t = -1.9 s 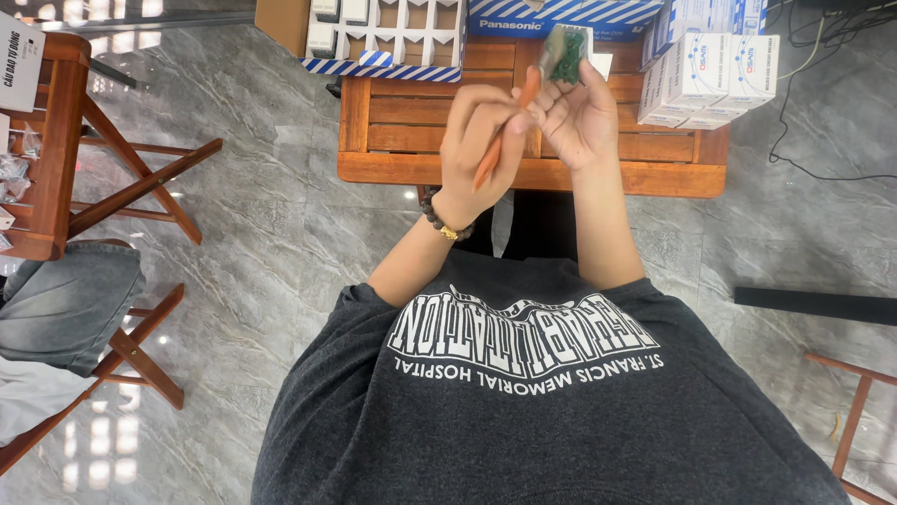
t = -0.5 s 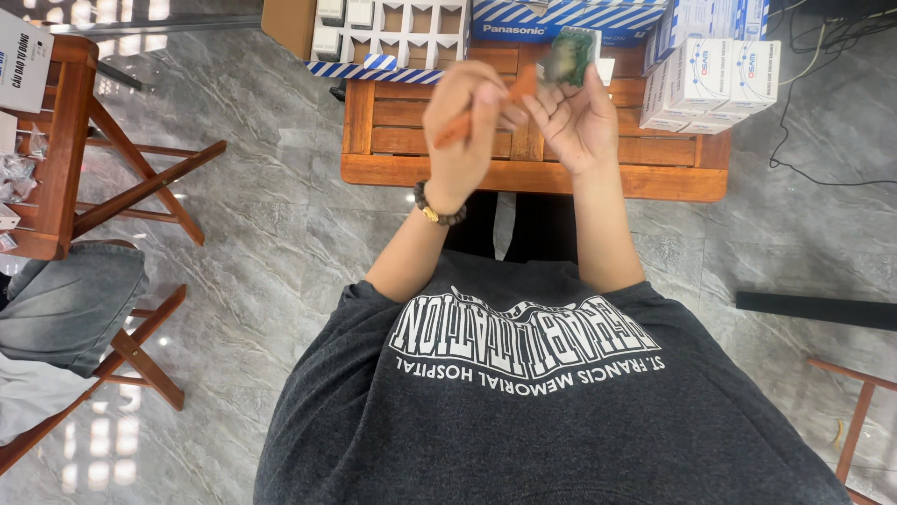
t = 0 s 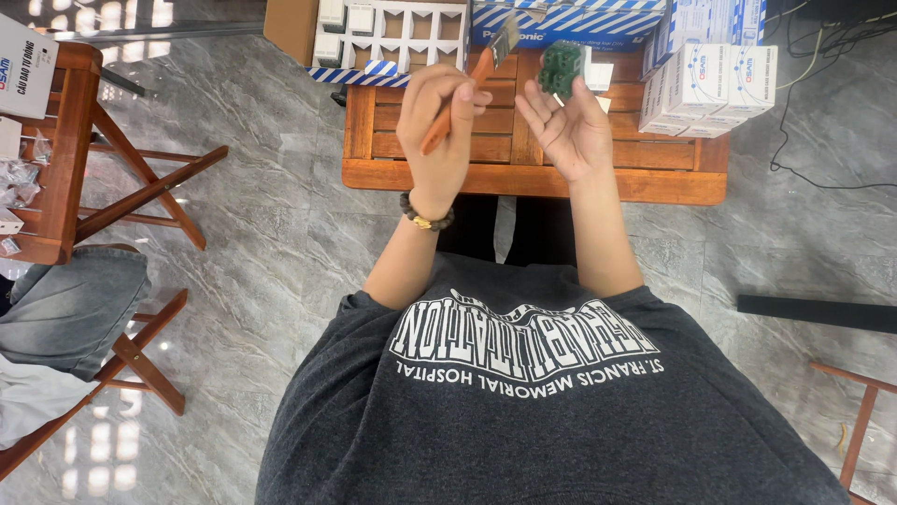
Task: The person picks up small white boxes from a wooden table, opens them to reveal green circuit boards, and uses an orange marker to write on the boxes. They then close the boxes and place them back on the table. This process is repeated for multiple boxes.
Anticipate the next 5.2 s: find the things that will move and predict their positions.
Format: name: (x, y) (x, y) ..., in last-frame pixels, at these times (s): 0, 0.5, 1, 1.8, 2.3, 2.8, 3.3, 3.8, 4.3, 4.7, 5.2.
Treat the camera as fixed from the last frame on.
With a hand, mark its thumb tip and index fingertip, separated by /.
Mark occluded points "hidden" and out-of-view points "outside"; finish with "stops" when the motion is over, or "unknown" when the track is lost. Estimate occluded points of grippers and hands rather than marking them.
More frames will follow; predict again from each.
orange-handled brush: (474, 80) (507, 115) (523, 149) (512, 124) (481, 93) (489, 108) (506, 134) (498, 120) (514, 141) (512, 132) (486, 101)
white and green switch module: (562, 69) (572, 62) (572, 62) (572, 56) (576, 58) (570, 67) (565, 68) (569, 65) (570, 65) (580, 63) (577, 78)
left hand: (469, 88)/(483, 96) (505, 127)/(515, 126) (528, 133)/(520, 151) (494, 121)/(516, 131) (477, 98)/(491, 111) (476, 110)/(499, 121) (501, 125)/(505, 133) (514, 121)/(507, 132) (519, 133)/(515, 144) (516, 129)/(516, 137) (515, 89)/(532, 87)
right hand: (577, 78)/(554, 69) (594, 72)/(551, 68) (592, 71)/(550, 62) (585, 73)/(547, 71) (587, 72)/(550, 68) (590, 69)/(551, 62) (586, 69)/(552, 64) (591, 66)/(560, 64) (594, 64)/(561, 62) (601, 64)/(571, 58) (589, 90)/(554, 40)

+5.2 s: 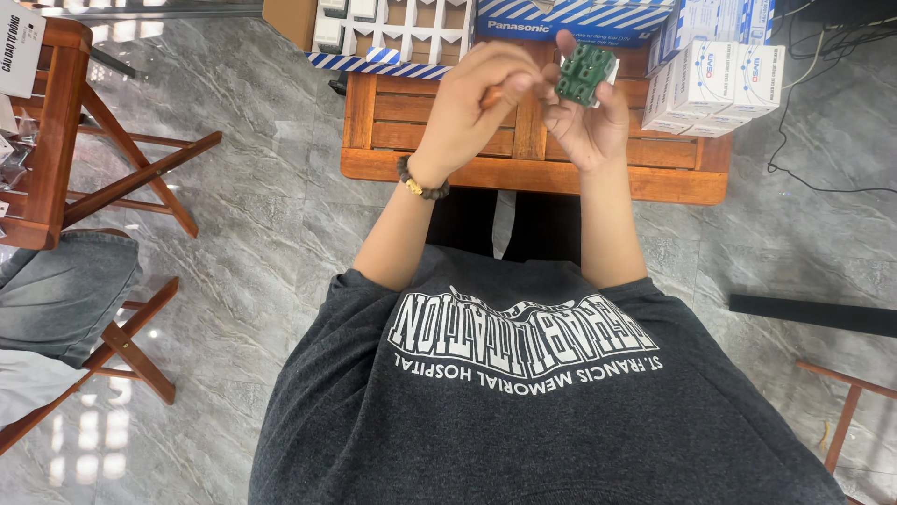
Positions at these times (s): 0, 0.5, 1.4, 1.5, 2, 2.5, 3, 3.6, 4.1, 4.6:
orange-handled brush: (496, 95) (485, 94) (463, 92) (514, 67) (515, 122) (513, 105) (522, 116) (531, 126) (497, 123) (522, 89)
white and green switch module: (586, 74) (572, 91) (581, 53) (579, 55) (592, 51) (614, 44) (602, 49) (581, 59) (574, 57) (567, 69)
left hand: (527, 84)/(543, 82) (560, 93)/(580, 60) (484, 85)/(495, 80) (504, 107)/(512, 67) (526, 121)/(524, 122) (525, 102)/(522, 107) (527, 115)/(526, 119) (544, 121)/(530, 134) (533, 88)/(504, 122) (535, 77)/(519, 102)
right hand: (597, 87)/(563, 35) (581, 102)/(560, 78) (604, 59)/(580, 43) (604, 59)/(583, 44) (615, 63)/(599, 40) (595, 65)/(648, 43) (580, 71)/(639, 47) (580, 78)/(596, 75) (573, 74)/(583, 76) (554, 88)/(560, 93)

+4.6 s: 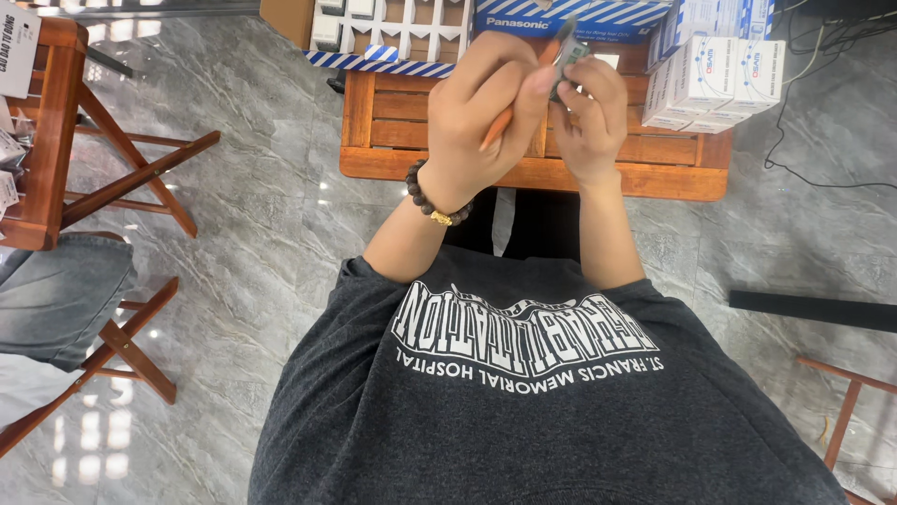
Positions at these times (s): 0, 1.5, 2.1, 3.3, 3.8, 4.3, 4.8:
orange-handled brush: (526, 87) (504, 121) hidden hidden hidden hidden (463, 104)
white and green switch module: (569, 66) (594, 56) (574, 62) (581, 63) (578, 63) stops
left hand: (539, 74)/(522, 100) (531, 101)/(544, 79) (564, 84)/(562, 40) (574, 102)/(572, 35) (576, 108)/(551, 18) (572, 100)/(544, 10) (569, 92)/(565, 42)
right hand: (556, 86)/(562, 90) (618, 55)/(582, 35) (599, 54)/(562, 38) stops

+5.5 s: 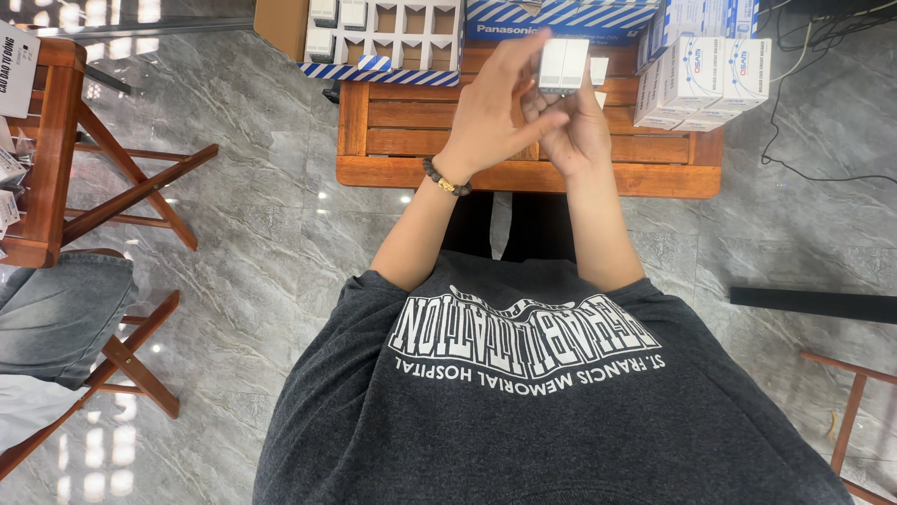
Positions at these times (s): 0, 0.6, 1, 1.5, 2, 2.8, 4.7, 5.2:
orange-handled brush: (487, 66) (523, 17) (523, 35) (523, 56) (523, 75) (512, 89) hidden (289, 39)
white and green switch module: (563, 66) (562, 66) (563, 65) (554, 73) (565, 74) (564, 87) hidden (360, 51)
left hand: (563, 109)/(544, 32) (543, 91)/(514, 11) (570, 106)/(546, 35) (576, 115)/(547, 34) (566, 110)/(535, 26) (561, 111)/(555, 58) unknown
right hand: (584, 63)/(550, 47) (586, 62)/(551, 46) (588, 61)/(552, 54) (582, 64)/(543, 52) (586, 66)/(551, 48) (580, 59)/(568, 73) (567, 122)/(568, 106) (570, 132)/(570, 120)

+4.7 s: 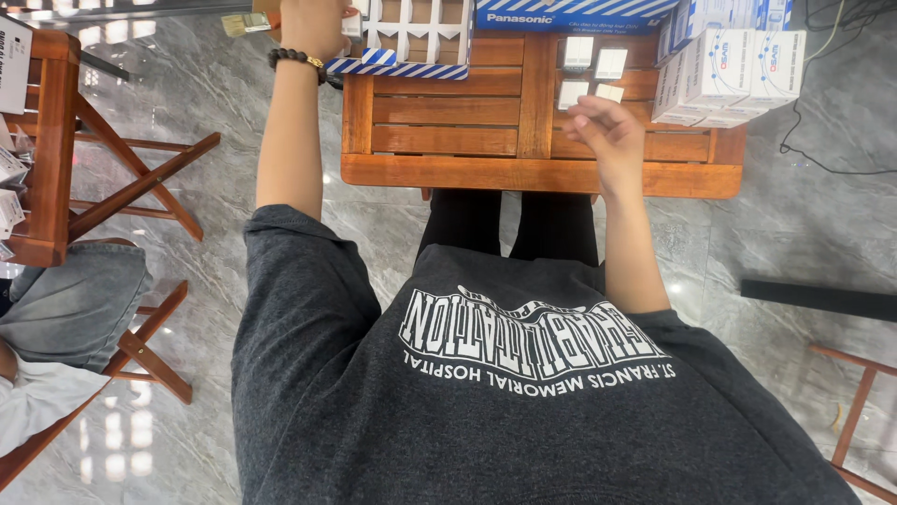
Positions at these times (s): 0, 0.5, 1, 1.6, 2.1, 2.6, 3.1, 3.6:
orange-handled brush: hidden (283, 24) (330, 71) (406, 147) (465, 162) (505, 164) (547, 89) (541, 115)
white and green switch module: (607, 97) (607, 97) (607, 97) (605, 100) (611, 32) (579, 30) (575, 30) (569, 39)
right hand: (576, 115)/(578, 98) (580, 126)/(580, 112) (622, 101)/(639, 75) (590, 116)/(615, 79) (580, 43)/outside (551, 40)/outside (554, 53)/outside (556, 54)/outside

